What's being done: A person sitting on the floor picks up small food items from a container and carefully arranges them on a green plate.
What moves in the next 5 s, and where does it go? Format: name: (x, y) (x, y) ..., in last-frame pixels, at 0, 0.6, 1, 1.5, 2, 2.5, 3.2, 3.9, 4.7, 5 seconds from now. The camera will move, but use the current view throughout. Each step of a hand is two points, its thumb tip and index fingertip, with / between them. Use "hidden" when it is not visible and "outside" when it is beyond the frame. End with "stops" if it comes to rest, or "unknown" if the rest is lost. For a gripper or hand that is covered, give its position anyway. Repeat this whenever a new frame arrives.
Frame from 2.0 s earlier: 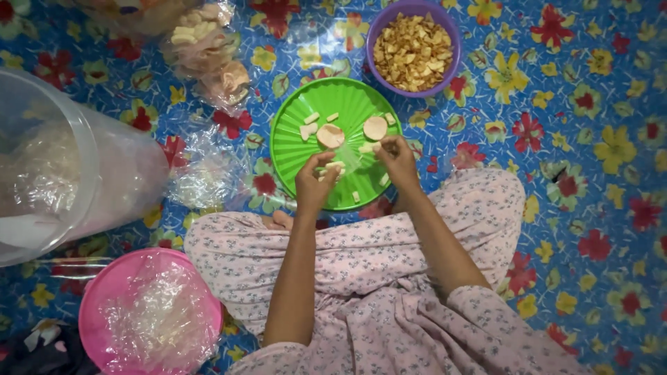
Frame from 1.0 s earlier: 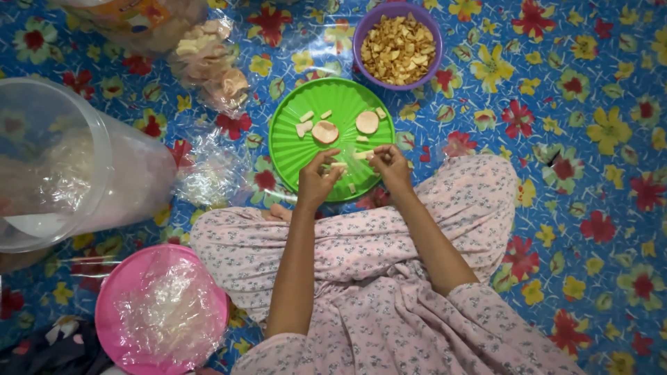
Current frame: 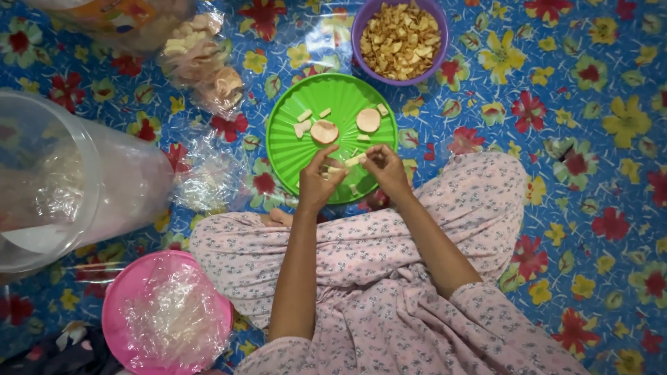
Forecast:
small clear plastic snack bag: (339, 173) (342, 182) (344, 181) (341, 181) (344, 180) (345, 183) (346, 180) (352, 177) (220, 82) (223, 85)
left hand: (347, 173)/(338, 147) (347, 175)/(340, 167) (343, 172)/(341, 166) (340, 168)/(336, 155) (344, 171)/(341, 164) (340, 170)/(337, 169) (338, 172)/(334, 173) (338, 177)/(335, 173) (230, 111)/(217, 101) (157, 139)/(155, 130)
right hand: (360, 161)/(368, 154) (355, 165)/(361, 157) (354, 174)/(358, 166) (350, 175)/(353, 170) (348, 172)/(349, 166) (344, 175)/(347, 170) (346, 174)/(350, 175) (360, 161)/(359, 172) (359, 165)/(357, 161) (355, 165)/(353, 162)

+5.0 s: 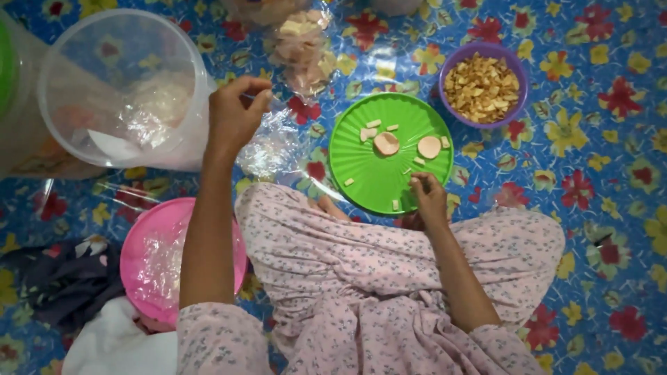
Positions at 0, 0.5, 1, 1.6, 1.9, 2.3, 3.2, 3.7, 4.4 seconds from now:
small clear plastic snack bag: hidden hidden hidden (368, 156) (393, 174) (399, 189) (398, 175) (403, 185) (403, 175)
left hand: (269, 95)/(271, 86) (284, 157)/(277, 136) (283, 143)/(285, 137) (360, 151)/(358, 148) (377, 158)/(375, 156) (306, 146)/(299, 129) (393, 172)/(393, 168) (397, 176)/(398, 172) (389, 168)/(390, 157)
right hand: (414, 180)/(412, 177) (412, 184)/(412, 180) (411, 185)/(410, 179) (407, 185)/(410, 166) (396, 197)/(401, 184) (400, 190)/(402, 178) (399, 187)/(406, 175) (421, 170)/(418, 170) (424, 176)/(423, 173)

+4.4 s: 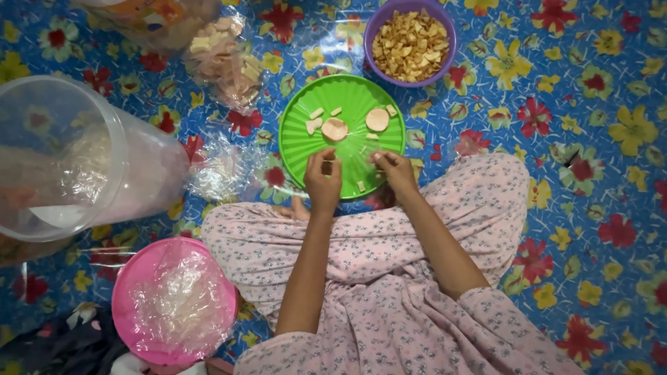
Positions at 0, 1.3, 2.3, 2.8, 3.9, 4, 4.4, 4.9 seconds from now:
small clear plastic snack bag: (354, 162) (355, 170) (355, 164) (358, 169) (298, 148) stops
round pink cracker: (335, 129) (335, 129) (335, 129) (335, 129) (337, 163) stops
left hand: (338, 160)/(335, 149) (352, 163)/(347, 162) (346, 164)/(337, 149) (358, 170)/(352, 161) (296, 152)/(286, 149) stops
right hand: (376, 157)/(375, 154) (364, 163)/(359, 165) (370, 176)/(363, 166) (364, 174)/(361, 164) (347, 139)/(344, 130) (361, 127)/(358, 114) (346, 121)/(340, 109) (320, 141)/(314, 133)

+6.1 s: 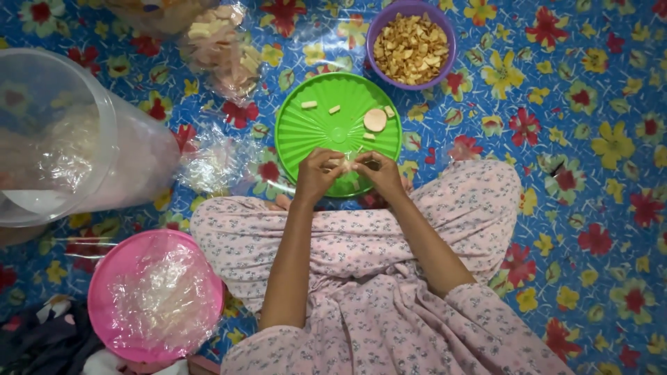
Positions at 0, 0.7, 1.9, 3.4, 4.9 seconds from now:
small pale yellow snack stick: (369, 136) (369, 136) (369, 136) (369, 136) (355, 154)
right hand: (353, 168)/(357, 160) (360, 159)/(364, 155) (362, 166)/(363, 157) (361, 154)/(364, 149) (358, 158)/(358, 151)

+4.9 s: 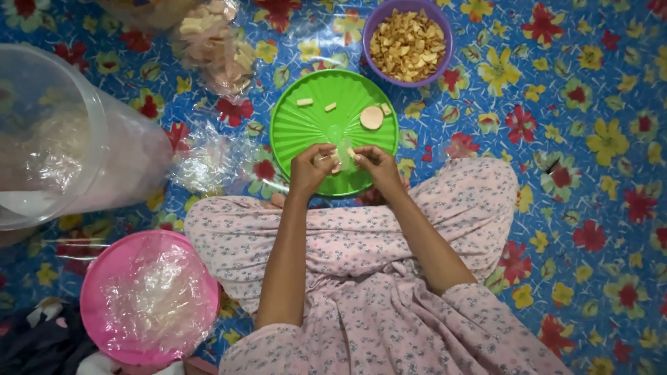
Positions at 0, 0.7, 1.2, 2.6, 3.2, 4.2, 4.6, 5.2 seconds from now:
small clear plastic snack bag: (342, 154) (340, 148) (342, 150) (340, 161) (340, 153) (332, 151) (321, 142) (321, 143)
small pale yellow snack stick: (330, 106) (330, 106) (330, 106) (330, 106) (330, 106) (330, 106) (330, 106) (336, 122)
left hand: (337, 163)/(335, 145) (338, 159)/(334, 141) (342, 160)/(339, 141) (345, 170)/(342, 150) (342, 164)/(336, 138) (337, 157)/(329, 140) (318, 148)/(311, 136) (320, 148)/(313, 135)
right hand: (356, 157)/(356, 149) (356, 153)/(357, 145) (355, 155)/(352, 147) (350, 165)/(353, 158) (354, 153)/(359, 149) (342, 155)/(345, 143) (341, 129)/(341, 122) (342, 129)/(333, 120)

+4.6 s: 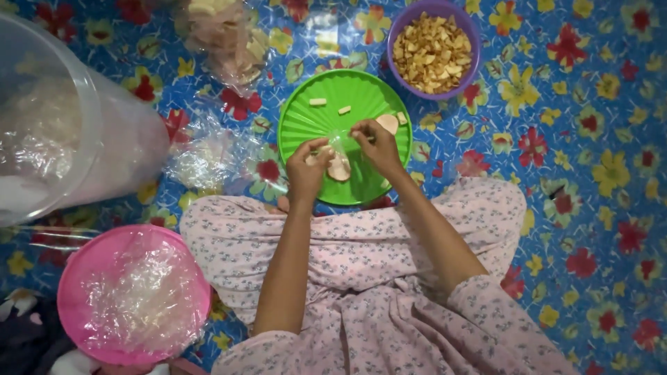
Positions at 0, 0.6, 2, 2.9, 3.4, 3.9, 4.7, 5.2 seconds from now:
small clear plastic snack bag: (332, 147) (332, 148) (346, 167) (351, 167) (347, 165) (344, 164) (350, 162) (344, 159)
small pale yellow snack stick: (344, 109) (347, 126) (357, 167) hidden hidden hidden hidden hidden
left hand: (329, 153)/(323, 139) (331, 153)/(324, 138) (345, 171)/(346, 155) (349, 174)/(350, 158) (346, 166)/(346, 158) (343, 166)/(344, 158) (350, 171)/(350, 158) (346, 164)/(341, 148)
right hand: (352, 134)/(353, 127) (352, 135)/(344, 124) (358, 167)/(359, 157) (361, 174)/(355, 165) (354, 181)/(359, 164) (361, 172)/(363, 163) (356, 171)/(367, 151) (357, 162)/(367, 143)

